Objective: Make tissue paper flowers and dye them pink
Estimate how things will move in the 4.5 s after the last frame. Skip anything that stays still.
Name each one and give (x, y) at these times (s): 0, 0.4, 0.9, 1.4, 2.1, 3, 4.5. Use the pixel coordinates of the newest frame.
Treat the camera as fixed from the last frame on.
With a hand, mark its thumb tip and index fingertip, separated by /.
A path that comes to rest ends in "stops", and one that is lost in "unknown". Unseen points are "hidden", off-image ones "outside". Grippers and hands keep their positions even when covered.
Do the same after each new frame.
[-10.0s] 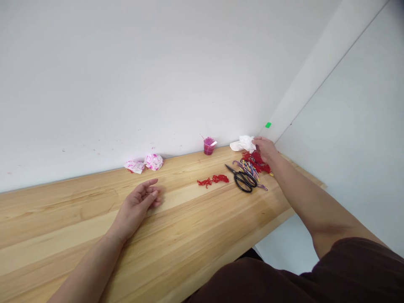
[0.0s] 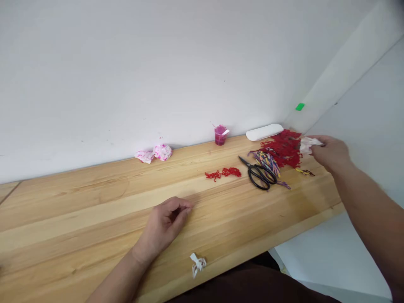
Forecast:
crumpled white tissue: (308, 146) (307, 149) (305, 153) (304, 157) stops
white tissue paper roll: (264, 132) (261, 133) (270, 117) (184, 173) (131, 193) (152, 194) (152, 196)
small white paper scraps: (198, 264) (198, 264) (198, 264) (198, 264) (198, 264) (301, 153) hidden
left hand: (187, 210)/(191, 209) (188, 205)/(189, 205) (185, 206)/(188, 207) (186, 206)/(184, 183) (133, 181)/(145, 178) (130, 184)/(161, 178) (129, 181)/(158, 170)
right hand: (306, 143)/(302, 139) (270, 140)/(263, 130) (266, 123)/(268, 111) (197, 177)/(201, 168) (216, 186)/(215, 179) (310, 155)/(305, 153) (219, 138)/(218, 145)

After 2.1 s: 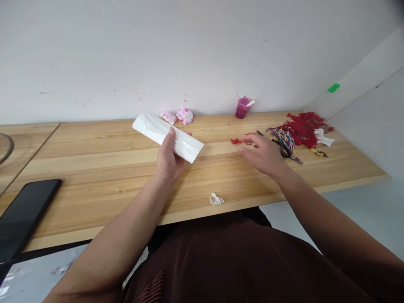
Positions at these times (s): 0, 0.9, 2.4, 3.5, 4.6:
white tissue paper roll: (168, 138) (185, 143) (185, 144) (190, 152) (181, 146)
small white paper scraps: (217, 199) (323, 133) hidden hidden hidden
left hand: (172, 126)/(177, 129) (169, 128)/(191, 132) (171, 124)/(189, 125) (191, 136)/(199, 138) (187, 140)/(185, 130)
right hand: (239, 147)/(238, 142) (333, 136)/(327, 134) (247, 105)/(242, 113) (244, 112)/(242, 123) (236, 116)/(233, 125)

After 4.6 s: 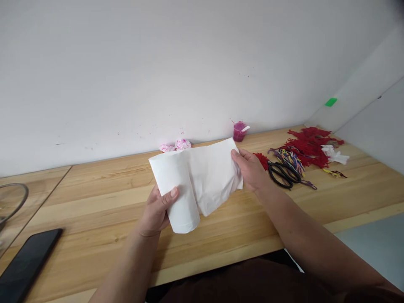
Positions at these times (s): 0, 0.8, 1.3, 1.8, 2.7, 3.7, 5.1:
white tissue paper roll: (175, 190) (174, 184) (175, 184) (166, 182) (169, 183) (180, 188) (189, 195)
short red string pieces: (261, 160) hidden hidden hidden hidden (281, 146) hidden
white tissue sheet: hidden hidden hidden (251, 180) (265, 167) (262, 173) (262, 173)
left hand: (179, 187)/(180, 168) (181, 174)/(174, 167) (178, 173)/(170, 166) (174, 170)/(170, 166) (175, 171)/(172, 166) (187, 175)/(184, 171) (195, 183)/(200, 175)
right hand: (230, 150)/(229, 156) (241, 154)/(237, 160) (250, 154)/(246, 157) (253, 156)/(255, 165) (274, 152)/(272, 157) (284, 154)/(279, 154) (247, 154)/(247, 158)

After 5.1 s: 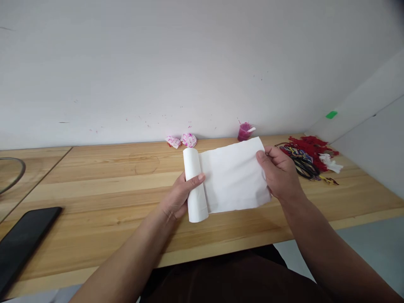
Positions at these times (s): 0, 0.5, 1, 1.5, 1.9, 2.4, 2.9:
white tissue paper roll: (196, 185) (192, 183) (191, 183) (189, 180) (191, 182) (191, 183) (195, 185)
white tissue sheet: hidden hidden hidden (265, 169) (266, 172) (266, 172) (270, 193)
left hand: (205, 173)/(206, 168) (207, 177)/(202, 171) (200, 171)/(191, 166) (199, 170)/(195, 167) (202, 173)/(198, 169) (202, 172)/(199, 170) (206, 175)/(204, 170)
right hand: (256, 152)/(254, 156) (258, 155)/(261, 168) (276, 177)/(268, 170) (269, 152)/(269, 160) (272, 153)/(269, 160) (272, 156)/(274, 166) (223, 169)/(221, 179)

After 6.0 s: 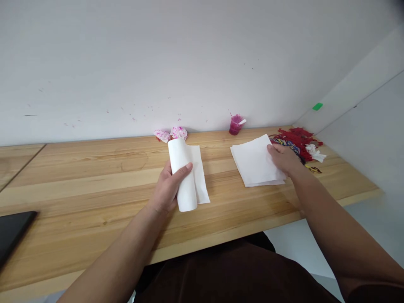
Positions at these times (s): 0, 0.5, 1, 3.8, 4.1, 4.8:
white tissue paper roll: (182, 174) (188, 177) (192, 177) (189, 180) (194, 183) (189, 183)
left hand: (194, 164)/(189, 161) (197, 166)/(192, 158) (191, 162)/(198, 158) (193, 163)/(193, 157) (198, 165)/(197, 158) (200, 170)/(200, 161)
right hand: (266, 147)/(265, 154) (227, 156)/(223, 163) (223, 143)/(226, 153) (261, 154)/(268, 141) unknown

